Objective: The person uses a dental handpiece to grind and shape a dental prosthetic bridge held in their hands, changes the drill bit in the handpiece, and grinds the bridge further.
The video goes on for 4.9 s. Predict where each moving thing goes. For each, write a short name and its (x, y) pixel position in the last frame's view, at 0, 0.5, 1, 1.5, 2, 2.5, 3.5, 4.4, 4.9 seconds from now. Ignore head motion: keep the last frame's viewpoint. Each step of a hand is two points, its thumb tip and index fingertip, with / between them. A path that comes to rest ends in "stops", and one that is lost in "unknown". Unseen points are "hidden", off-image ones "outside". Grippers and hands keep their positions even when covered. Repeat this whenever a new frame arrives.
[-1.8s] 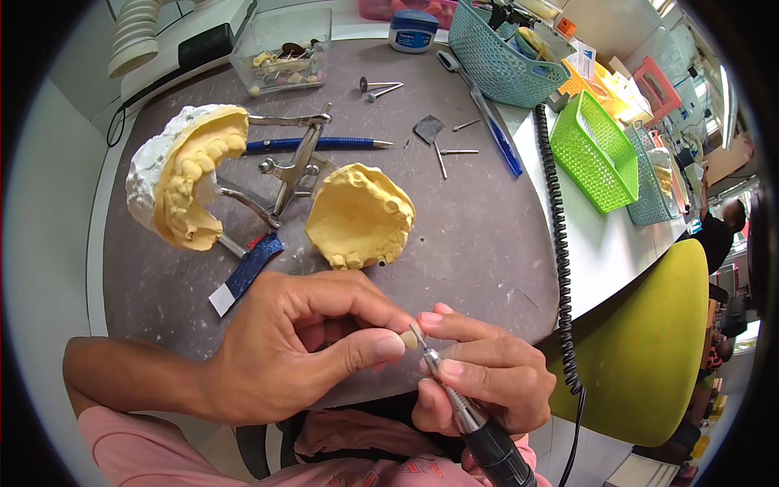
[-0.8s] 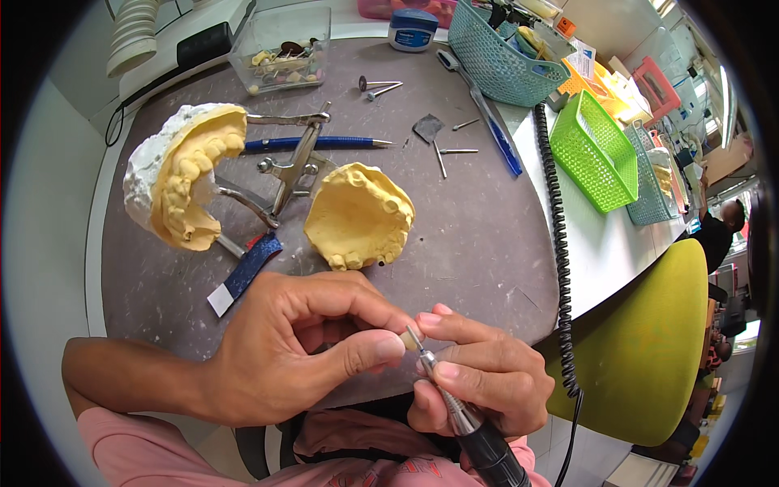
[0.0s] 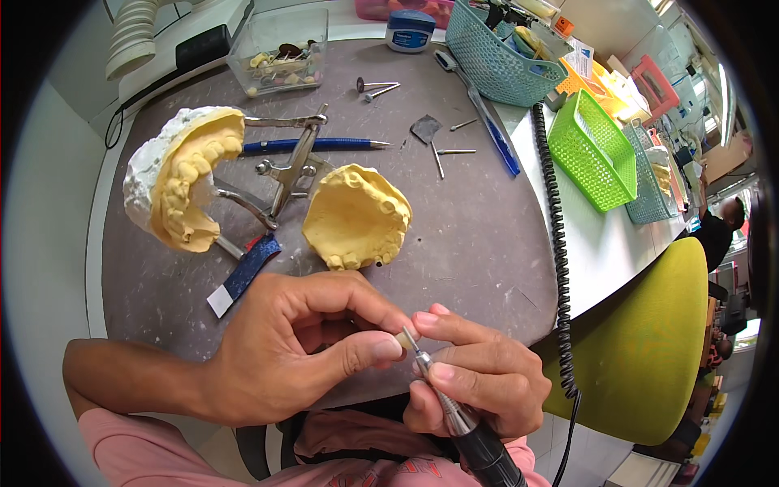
ivory dental bridge: (404, 340) (405, 340) (406, 338) (403, 337) (406, 337) (414, 334) (420, 323) (417, 326) (417, 333)
black and silver dental handpiece: (466, 429) (467, 428) (466, 428) (476, 428) (465, 431) (529, 391) (517, 374) (493, 419) (470, 421)
left hand: (390, 350)/(407, 331) (391, 351)/(406, 330) (393, 350)/(406, 330) (392, 348)/(410, 327) (393, 349)/(409, 329) (402, 343)/(412, 318) (397, 340)/(412, 312) (405, 342)/(434, 304) (401, 349)/(426, 309)
right hand: (396, 382)/(433, 365) (399, 381)/(434, 366) (399, 380)/(435, 366) (408, 386)/(447, 368) (402, 388)/(436, 368) (473, 357)/(508, 327) (434, 330)/(468, 314) (444, 361)/(474, 351) (411, 378)/(447, 361)

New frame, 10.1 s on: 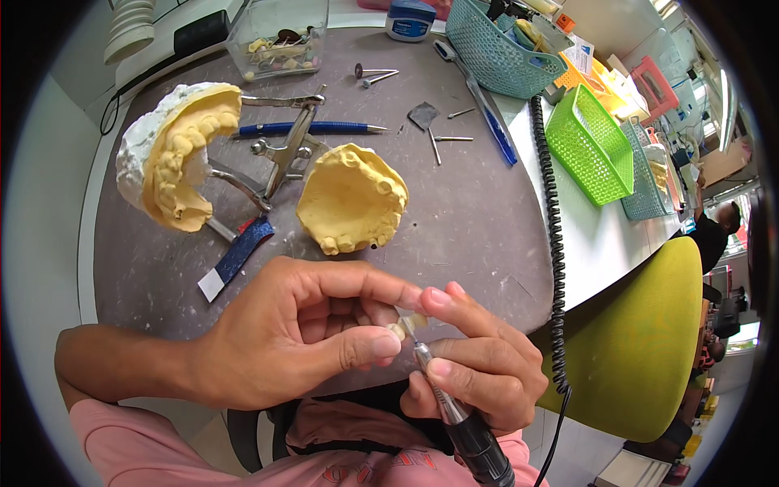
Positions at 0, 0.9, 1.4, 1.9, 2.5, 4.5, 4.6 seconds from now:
black and silver dental handpiece: (459, 418) (460, 418) (460, 419) (460, 418) (460, 418) (475, 420) (474, 419)

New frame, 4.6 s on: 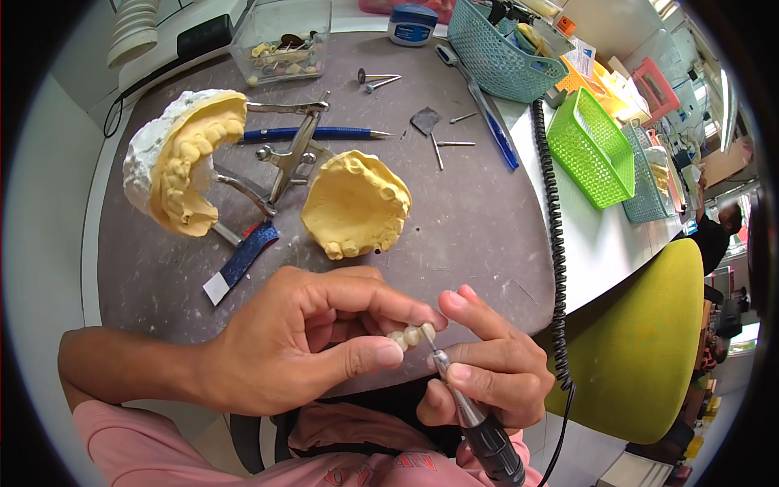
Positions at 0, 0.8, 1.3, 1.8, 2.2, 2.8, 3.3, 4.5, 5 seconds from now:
right hand: (413, 387)/(452, 364) (403, 391)/(439, 365) (408, 393)/(443, 369) (411, 395)/(447, 368) (408, 393)/(440, 368) (404, 396)/(439, 369) (410, 388)/(445, 368) (411, 396)/(445, 371) (408, 392)/(435, 367)

